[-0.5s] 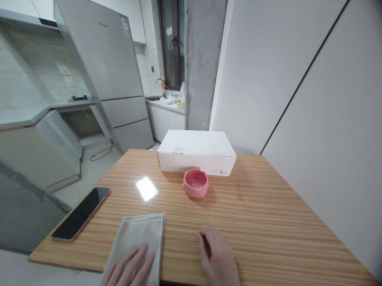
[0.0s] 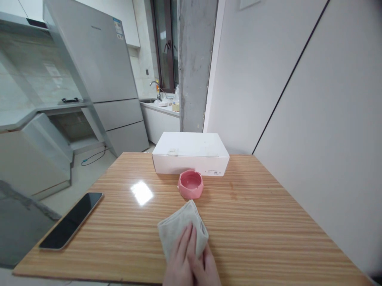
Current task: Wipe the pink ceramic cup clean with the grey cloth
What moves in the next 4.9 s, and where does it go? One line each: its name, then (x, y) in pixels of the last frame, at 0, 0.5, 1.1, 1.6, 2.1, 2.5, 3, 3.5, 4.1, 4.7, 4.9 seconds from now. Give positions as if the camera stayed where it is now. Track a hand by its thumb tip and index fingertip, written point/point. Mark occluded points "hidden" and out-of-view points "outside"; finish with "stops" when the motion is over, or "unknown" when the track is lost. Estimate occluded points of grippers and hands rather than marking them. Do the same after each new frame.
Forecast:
pink ceramic cup: (190, 184) (191, 184) (196, 185) (199, 190) (196, 191) (189, 185) (191, 193) (191, 189) (190, 203) (193, 189) (193, 196)
grey cloth: (183, 233) (197, 206) (211, 179) (213, 177) (201, 176) (195, 177) (195, 179) (197, 179) (198, 191) (201, 181) (201, 186)
left hand: (194, 255)/(197, 232) (195, 200)/(182, 170) (203, 199)/(191, 172) (188, 177)/(198, 178) (192, 182)/(191, 181) (190, 180)/(185, 175) (183, 174)/(194, 179) (187, 179)/(194, 174) (187, 181)/(193, 188) (189, 180)/(195, 175) (189, 179)/(197, 184)

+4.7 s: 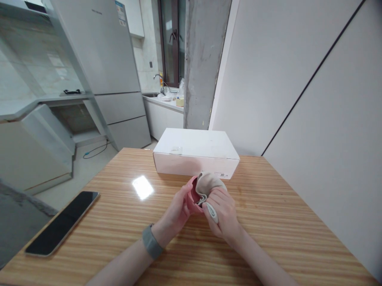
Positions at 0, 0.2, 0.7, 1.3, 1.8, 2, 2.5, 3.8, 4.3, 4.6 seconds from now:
pink ceramic cup: (198, 195) (198, 204) (197, 212) (200, 204) (197, 207) (198, 201) (199, 214) (200, 216) (197, 204) (199, 216)
grey cloth: (209, 190) (209, 197) (206, 198) (211, 195) (207, 197) (208, 193) (207, 199) (209, 199) (208, 195) (208, 200)
left hand: (193, 184)/(200, 178) (193, 183)/(202, 188) (193, 189)/(197, 198) (195, 187)/(206, 189) (194, 190)/(201, 192) (194, 191)/(199, 194) (194, 189)/(203, 201) (195, 193)/(204, 201) (193, 187)/(205, 191) (194, 189)/(203, 200)
right hand: (204, 205)/(205, 215) (204, 214)/(208, 224) (206, 214)/(210, 224) (208, 210)/(212, 221) (203, 213)/(209, 224) (203, 207)/(205, 217) (209, 216)/(211, 228) (211, 217)/(219, 227) (204, 215)/(206, 224) (211, 219)/(215, 230)

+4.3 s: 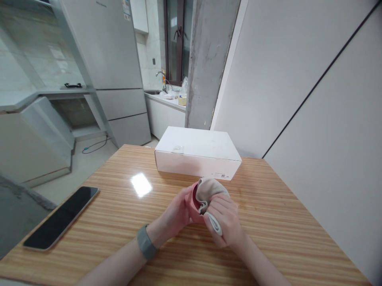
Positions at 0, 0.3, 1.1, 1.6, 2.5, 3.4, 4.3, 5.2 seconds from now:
pink ceramic cup: (199, 204) (200, 216) (198, 210) (199, 205) stops
left hand: (195, 187)/(207, 191) (196, 189)/(205, 200) (194, 188)/(204, 193) (197, 193)/(196, 197) (196, 194)/(198, 196) (195, 193)/(196, 196) (198, 196)/(198, 197) (195, 193)/(198, 199)
right hand: (205, 216)/(208, 225) (213, 220)/(217, 231) (206, 220)/(210, 230) (207, 215)/(210, 225) (204, 216)/(208, 223) (203, 217)/(206, 224) (203, 214)/(205, 220) (204, 214)/(207, 223)

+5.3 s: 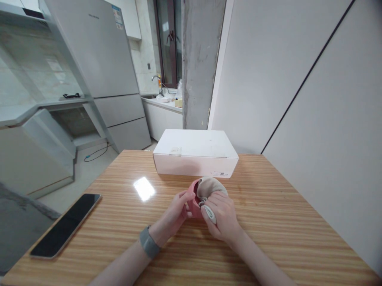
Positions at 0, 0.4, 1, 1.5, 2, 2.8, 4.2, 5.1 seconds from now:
pink ceramic cup: (198, 199) (197, 210) (199, 196) (197, 212) (198, 205) (194, 203) (193, 212) (196, 195)
grey cloth: (211, 193) (208, 197) (213, 190) (208, 198) (209, 195) (208, 195) (205, 200) (225, 186)
left hand: (196, 194)/(198, 199) (194, 190)/(202, 193) (198, 197)/(196, 195) (194, 188)/(205, 191) (195, 192)/(201, 192) (191, 185)/(202, 183) (192, 197)/(189, 198) (186, 183)/(192, 187)
right hand: (203, 208)/(205, 217) (203, 217)/(209, 226) (201, 205)/(204, 213) (203, 217)/(209, 228) (203, 211)/(208, 221) (202, 218)/(205, 226) (202, 223)/(206, 232) (238, 181)/(230, 179)

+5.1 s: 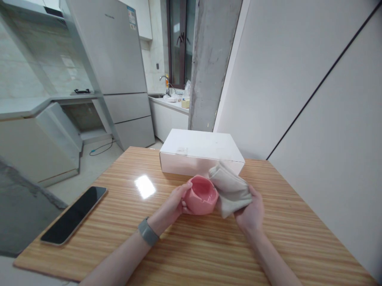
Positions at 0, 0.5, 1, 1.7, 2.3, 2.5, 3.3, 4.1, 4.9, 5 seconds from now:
pink ceramic cup: (201, 196) (207, 203) (203, 199) (208, 198) (205, 197) (209, 197) (206, 196) (212, 200) stops
grey cloth: (230, 190) (224, 189) (225, 191) (227, 194) (224, 193) (226, 193) (223, 199) (230, 193) stops
left hand: (192, 183)/(196, 188) (195, 188)/(207, 191) (193, 186)/(202, 188) (201, 195)/(206, 190) (207, 198)/(199, 182) (206, 196)/(201, 179) (209, 203)/(196, 179) (204, 197)/(205, 189) (198, 190)/(199, 177) (199, 191)/(199, 177)
right hand: (244, 185)/(236, 183) (224, 188)/(218, 186) unknown

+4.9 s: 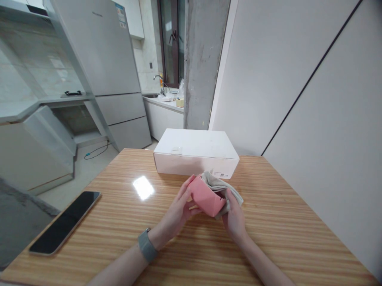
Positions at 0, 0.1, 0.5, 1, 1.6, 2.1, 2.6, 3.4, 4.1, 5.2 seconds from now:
left hand: (192, 189)/(194, 176) (193, 190)/(193, 176) (197, 202)/(198, 188) (206, 209)/(191, 183) (198, 207)/(205, 185) (204, 206)/(194, 184) (195, 193)/(197, 183) (205, 207)/(192, 179) (203, 212)/(205, 183) (202, 209)/(197, 178)

